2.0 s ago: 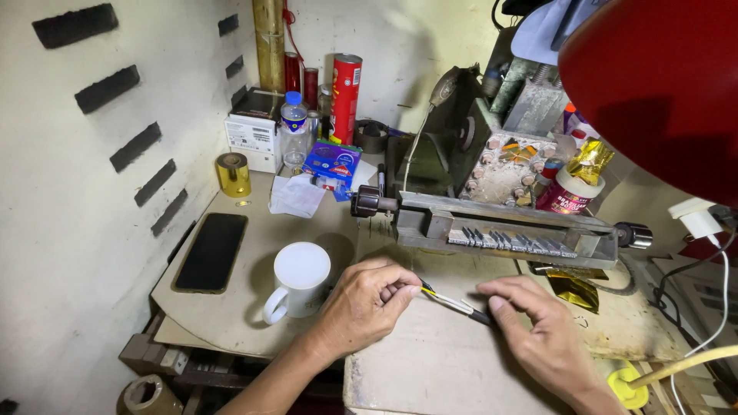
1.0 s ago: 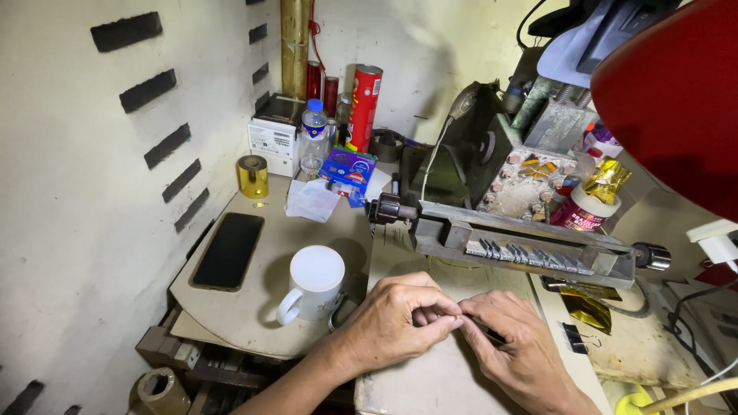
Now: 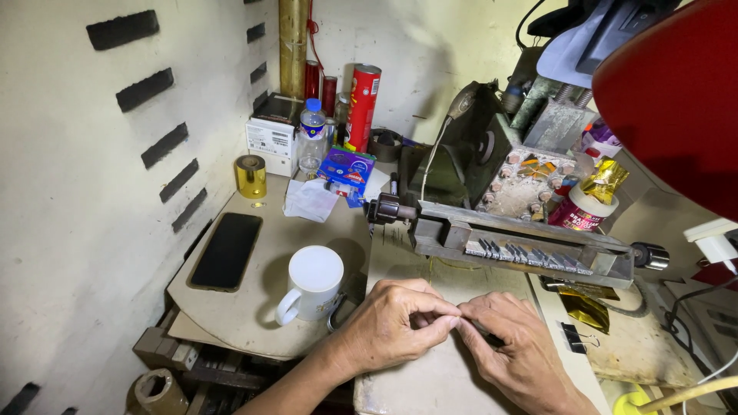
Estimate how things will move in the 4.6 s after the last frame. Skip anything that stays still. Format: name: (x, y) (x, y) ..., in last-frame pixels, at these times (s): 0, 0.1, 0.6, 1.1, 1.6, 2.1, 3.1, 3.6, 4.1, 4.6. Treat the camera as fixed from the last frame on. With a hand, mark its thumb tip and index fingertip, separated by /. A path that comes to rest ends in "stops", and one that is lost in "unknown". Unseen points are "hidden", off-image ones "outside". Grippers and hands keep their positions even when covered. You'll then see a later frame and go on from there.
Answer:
thin yellow wire: (459, 316) (459, 316) (457, 316) (453, 304) (440, 292) (438, 295) (477, 293) (472, 291) stops
left hand: (456, 322)/(461, 316) (456, 321)/(461, 318) (452, 319)/(459, 319) (456, 311)/(456, 309) (444, 301)/(445, 306) (439, 303)/(443, 300) (465, 291)/(464, 293) (459, 286)/(468, 285) (462, 288)/(454, 293) (462, 284)/(462, 286)
right hand: (457, 323)/(453, 317) (456, 324)/(453, 317) (453, 324)/(451, 318) (460, 322)/(457, 312) (492, 311)/(488, 295) (477, 281)/(484, 298) (482, 302)/(483, 306) (487, 297)/(476, 306) (477, 304)/(477, 301) (489, 296)/(479, 289)

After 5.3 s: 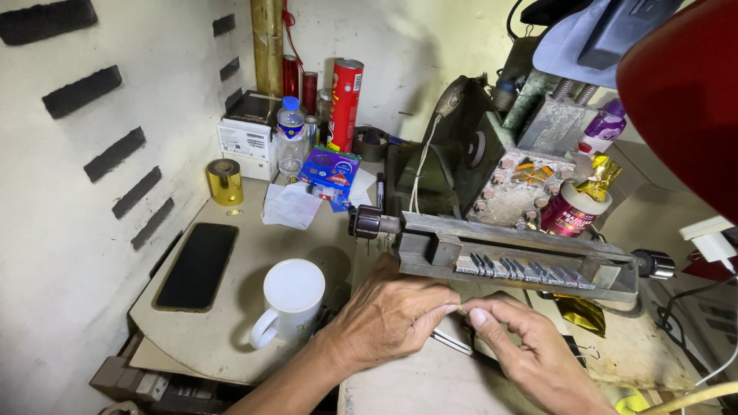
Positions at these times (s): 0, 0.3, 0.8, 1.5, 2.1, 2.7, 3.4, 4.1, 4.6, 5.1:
left hand: (449, 303)/(446, 311) (448, 307)/(449, 309) (447, 306)/(435, 313) (445, 305)/(435, 315) (443, 305)/(437, 313) (443, 305)/(431, 315) (440, 302)/(441, 310) (438, 299)/(438, 307) stops
right hand: (473, 317)/(460, 315) (467, 319)/(459, 321) (469, 322)/(469, 307) (467, 318)/(460, 317) (477, 313)/(467, 300) (463, 320)/(457, 317) (470, 313)/(461, 303) (495, 315)/(494, 306) (490, 309)/(490, 302) (458, 316)/(455, 303)

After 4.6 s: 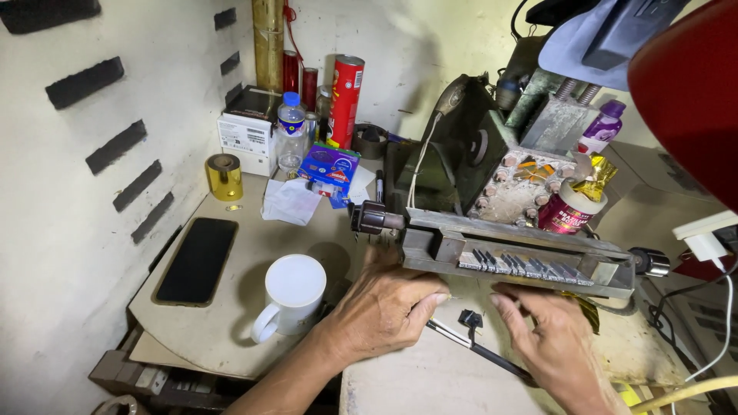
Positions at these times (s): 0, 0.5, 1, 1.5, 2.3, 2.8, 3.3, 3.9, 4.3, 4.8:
thin yellow wire: (452, 295) (451, 300) (452, 291) (450, 291) (451, 292) (418, 290) (421, 285) (435, 288) (411, 287) (416, 301)
left hand: (439, 297)/(438, 303) (441, 297)/(435, 304) (441, 292)/(443, 296) (438, 291)/(448, 289) (446, 291)/(449, 291) (387, 280)/(407, 272) (397, 311)/(423, 286) (395, 314)/(415, 300) (413, 309)/(406, 296) (398, 306)/(401, 299)
right hand: (491, 306)/(490, 298) (460, 312)/(458, 299) (509, 298)/(522, 330) (478, 323)/(468, 308) (460, 303)/(464, 302) (450, 301)/(446, 299) (437, 294)/(450, 298) (445, 295)/(442, 300) (422, 299)/(428, 308) (439, 302)/(432, 304)

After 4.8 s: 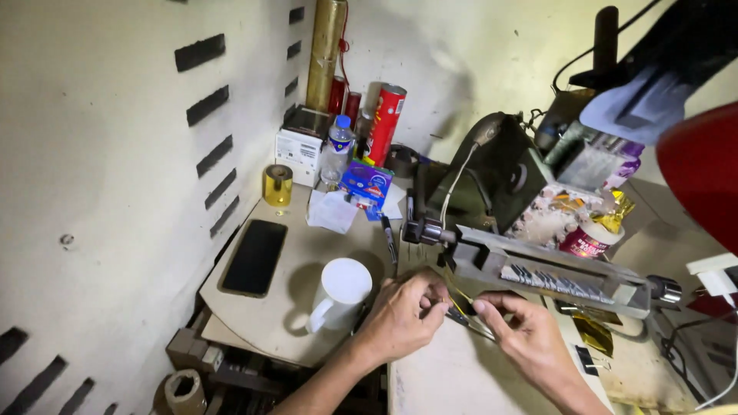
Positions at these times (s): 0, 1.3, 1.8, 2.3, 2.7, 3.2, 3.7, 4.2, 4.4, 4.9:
thin yellow wire: (459, 302) (484, 331) (496, 329) (492, 314) (480, 316) (485, 315) (484, 323) (488, 322) (491, 320) (485, 318)
left hand: (446, 304)/(448, 298) (482, 335)/(485, 321) (493, 329)/(494, 319) (487, 326)/(491, 314) (472, 321)/(477, 315) (473, 320)/(483, 313) (479, 320)/(485, 311) (477, 325)/(489, 318) (480, 329)/(490, 323) (479, 327)/(485, 319)
right hand: (479, 305)/(470, 307) (491, 331)/(477, 323) (499, 345)/(491, 315) (613, 393)/(594, 373) (530, 346)/(517, 340) (535, 330)/(523, 324) (498, 333)/(496, 303) (494, 320)/(498, 343) (503, 325)/(512, 354) (497, 326)/(499, 319)

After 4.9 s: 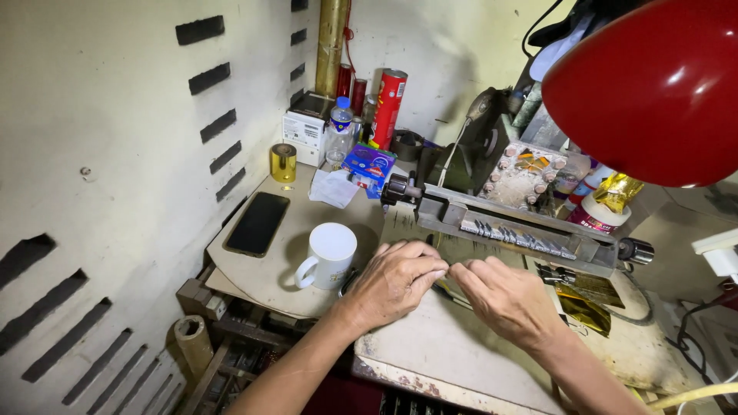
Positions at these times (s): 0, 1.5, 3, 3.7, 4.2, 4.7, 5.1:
right hand: (459, 278)/(461, 272) (461, 270)/(467, 295) (469, 278)/(466, 295) (467, 269)/(473, 299) (488, 275)/(479, 280) (471, 280)/(473, 284) (468, 265)/(475, 290)

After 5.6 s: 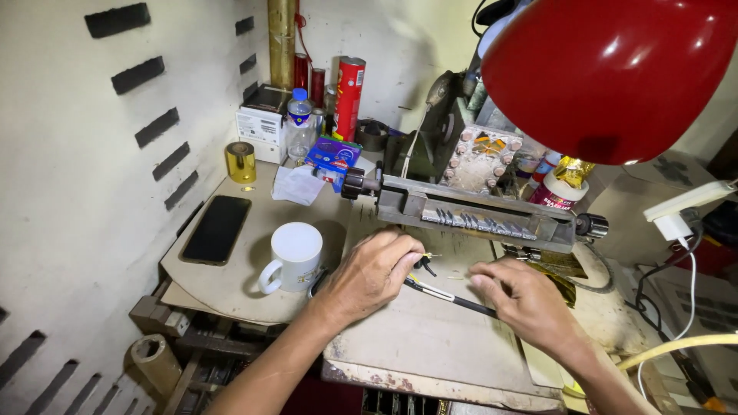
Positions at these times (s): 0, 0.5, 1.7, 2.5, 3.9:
right hand: (474, 279)/(469, 275) (458, 278)/(453, 276) (455, 276)/(450, 272) (442, 279)/(437, 270) (435, 277)/(432, 276)

